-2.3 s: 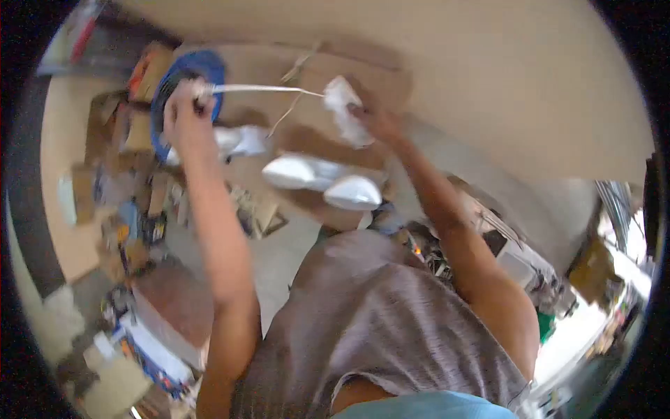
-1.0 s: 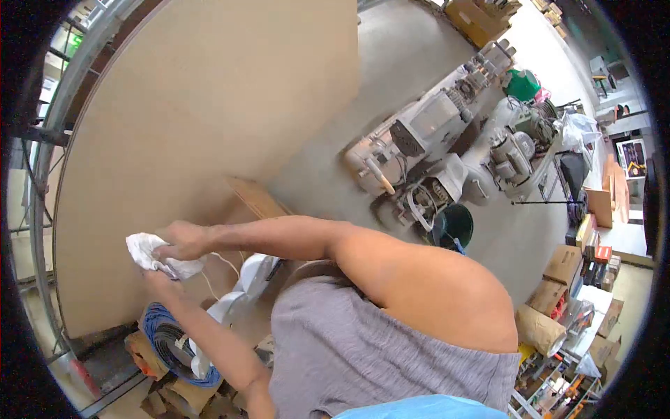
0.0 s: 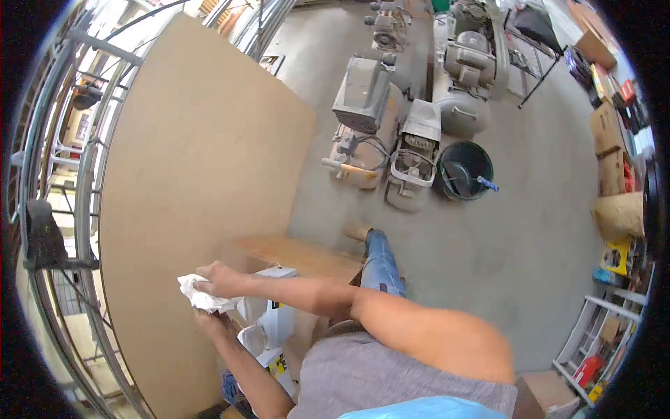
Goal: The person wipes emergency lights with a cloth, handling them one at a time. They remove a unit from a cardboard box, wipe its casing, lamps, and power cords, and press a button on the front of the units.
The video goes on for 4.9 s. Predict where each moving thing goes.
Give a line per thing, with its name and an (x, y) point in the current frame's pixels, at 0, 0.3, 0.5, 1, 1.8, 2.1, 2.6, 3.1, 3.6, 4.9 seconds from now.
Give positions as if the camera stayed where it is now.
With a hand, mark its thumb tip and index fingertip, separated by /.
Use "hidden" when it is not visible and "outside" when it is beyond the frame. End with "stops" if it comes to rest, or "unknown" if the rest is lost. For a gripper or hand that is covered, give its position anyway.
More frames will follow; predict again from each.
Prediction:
white cloth: (202, 294) (199, 295) (200, 296) (209, 230) (262, 282) (258, 279) (182, 348) (240, 386) (263, 415) (276, 403)
white power cord with plug: hidden hidden hidden (212, 293) (243, 310) stops
white twin-lamp emergency light: (272, 369) (272, 369) (272, 369) (272, 369) (272, 369) (272, 369) (272, 369) (268, 385) (270, 377) (268, 383)
left hand: (199, 298)/(200, 287) (193, 294)/(193, 283) (195, 297)/(193, 289) (172, 311)/(169, 311) (306, 378)/(309, 378) (369, 359)/(374, 361) (290, 398)/(290, 403) (263, 408)/(256, 417) (276, 404)/(268, 408) (311, 388)/(311, 387)
right hand: (196, 286)/(203, 281) (193, 286)/(197, 281) (198, 290)/(196, 283) (198, 220)/(215, 214) (260, 279)/(250, 277) (261, 277)/(251, 274) (168, 353)/(168, 340) (235, 388)/(232, 378) (265, 416)/(253, 408) (274, 401)/(265, 399)

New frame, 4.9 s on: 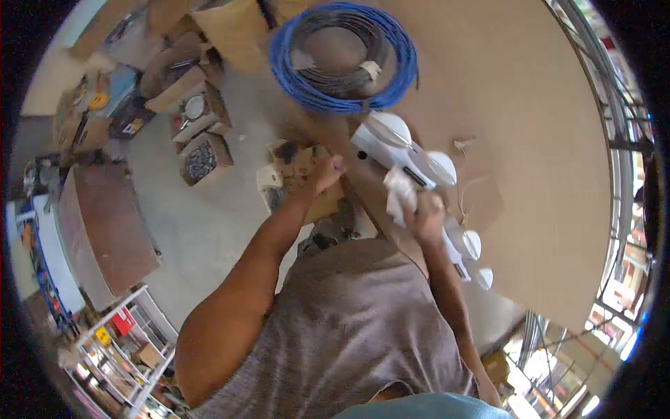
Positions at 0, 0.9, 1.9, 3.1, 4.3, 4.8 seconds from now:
white cloth: (400, 195) (393, 223) (254, 168) (274, 34) outside outside
left hand: (343, 166)/(340, 159) (256, 260)/(248, 252) (157, 246)/(161, 246) (165, 86)/(164, 86) outside/(183, 1) outside
right hand: (406, 202)/(415, 190) (378, 233)/(393, 217) (245, 184)/(257, 179) (275, 38)/(280, 33) outside outside

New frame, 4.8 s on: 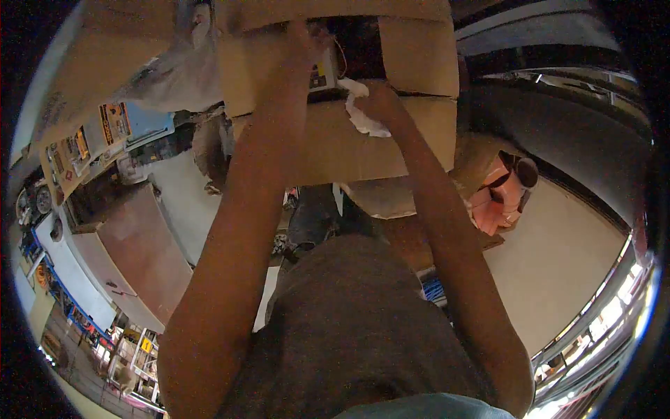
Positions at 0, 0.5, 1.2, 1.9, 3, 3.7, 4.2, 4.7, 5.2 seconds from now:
white cloth: (361, 109) (399, 75) (375, 82) (409, 78) (395, 64) (453, 82) (454, 86) (460, 86) (467, 87)
large cardboard box: (343, 94) (349, 95) (341, 96) (344, 102) (331, 100) (343, 102) (350, 100) (357, 97) (346, 98)
small white socket adapter: hidden hidden hidden (245, 45) (248, 45) (248, 36) (262, 34) (388, 46) (399, 68)
left hand: (314, 27)/(316, 18) outside outside outside (262, 69)/(246, 50) (281, 46)/(267, 40) (271, 56)/(267, 49) (378, 46)/(377, 37) (277, 61)/(272, 53)
right hand: (353, 101)/(360, 88) (388, 72)/(393, 66) (390, 87)/(391, 78) (423, 81)/(422, 67) (410, 80)/(417, 65) (453, 76)/(463, 76) (455, 87)/(464, 76) (460, 87)/(469, 80) (469, 86)/(476, 82)

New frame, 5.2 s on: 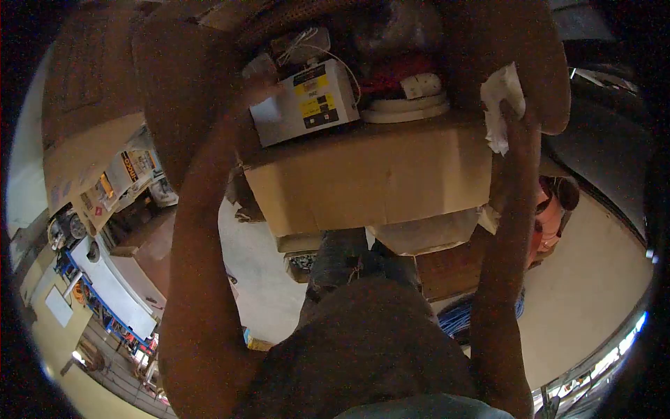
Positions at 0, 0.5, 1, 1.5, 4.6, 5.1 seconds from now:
white cloth: (500, 105) (497, 103) (476, 104) (359, 89) (528, 264) (550, 65)
white twin-lamp emergency light: (305, 102) (306, 103) (309, 108) (309, 109) (504, 174) outside
large cardboard box: (361, 131) (359, 132) (358, 137) (358, 137) (261, 0) hidden
left hand: (285, 89)/(279, 79) (318, 95)/(307, 81) (323, 99)/(313, 83) (272, 90)/(265, 84) (211, 28)/(202, 16) outside
right hand: (502, 104)/(510, 97) (500, 100)/(506, 96) (466, 90)/(482, 89) (336, 94)/(348, 87) (535, 242)/(533, 212) (497, 4)/(506, 30)

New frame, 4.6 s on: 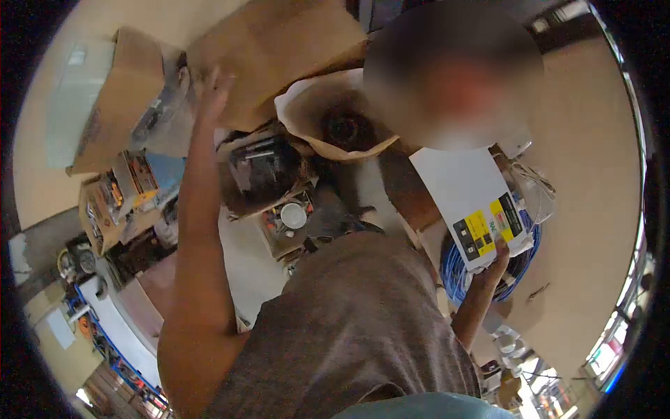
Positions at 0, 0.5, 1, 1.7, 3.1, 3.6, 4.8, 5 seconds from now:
white cloth: (500, 258) (503, 135) (496, 254) (469, 268) (388, 340) (348, 327) (521, 268) (521, 258)
white twin-lamp emergency light: (476, 199) (456, 58) (485, 176) (481, 204) (403, 323) (411, 315) (524, 236) (525, 230)
large cardboard box: (277, 58) outside hidden hidden hidden hidden hidden hidden
left hand: (235, 82)/(224, 67) (396, 18)/(406, 32) (492, 121)/(485, 135) (508, 176)/(493, 193) (409, 321)/(415, 312) (428, 307)/(435, 294) (511, 216)/(522, 205) (515, 214)/(524, 204)
right hand: (502, 242)/(500, 222) (473, 101)/(478, 108) (494, 227)/(488, 228) (482, 232)/(477, 264) (387, 336)/(388, 346) (350, 337)/(351, 330) (522, 264)/(528, 258) (524, 253)/(529, 246)

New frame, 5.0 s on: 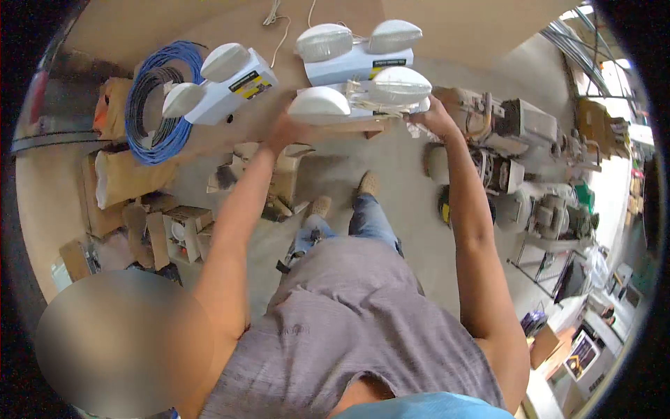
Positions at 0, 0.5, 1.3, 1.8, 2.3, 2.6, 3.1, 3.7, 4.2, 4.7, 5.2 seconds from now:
white cloth: (419, 125) (416, 116) (415, 177) (408, 173) (400, 169) (409, 191) (360, 232) (347, 215) (336, 201) (410, 171) (381, 113)
white twin-lamp emergency light: (225, 88) (225, 88) (220, 86) (228, 68) (237, 49) (242, 40) stops
white twin-lamp emergency light: (359, 105) (359, 102) (364, 100) (364, 100) (364, 100) (364, 100) (364, 100) (364, 100) (364, 100) (364, 100) (358, 90)
stained beige plastic chair: (267, 176) (267, 176) (267, 176) (267, 176) (267, 176) (267, 176) (263, 174) (246, 175) hidden hidden hidden
left hand: (312, 127)/(305, 102) (307, 118)/(296, 100) (209, 116)/(196, 105) unknown
right hand: (408, 118)/(409, 97) (405, 112)/(405, 94) (405, 185)/(412, 176) unknown

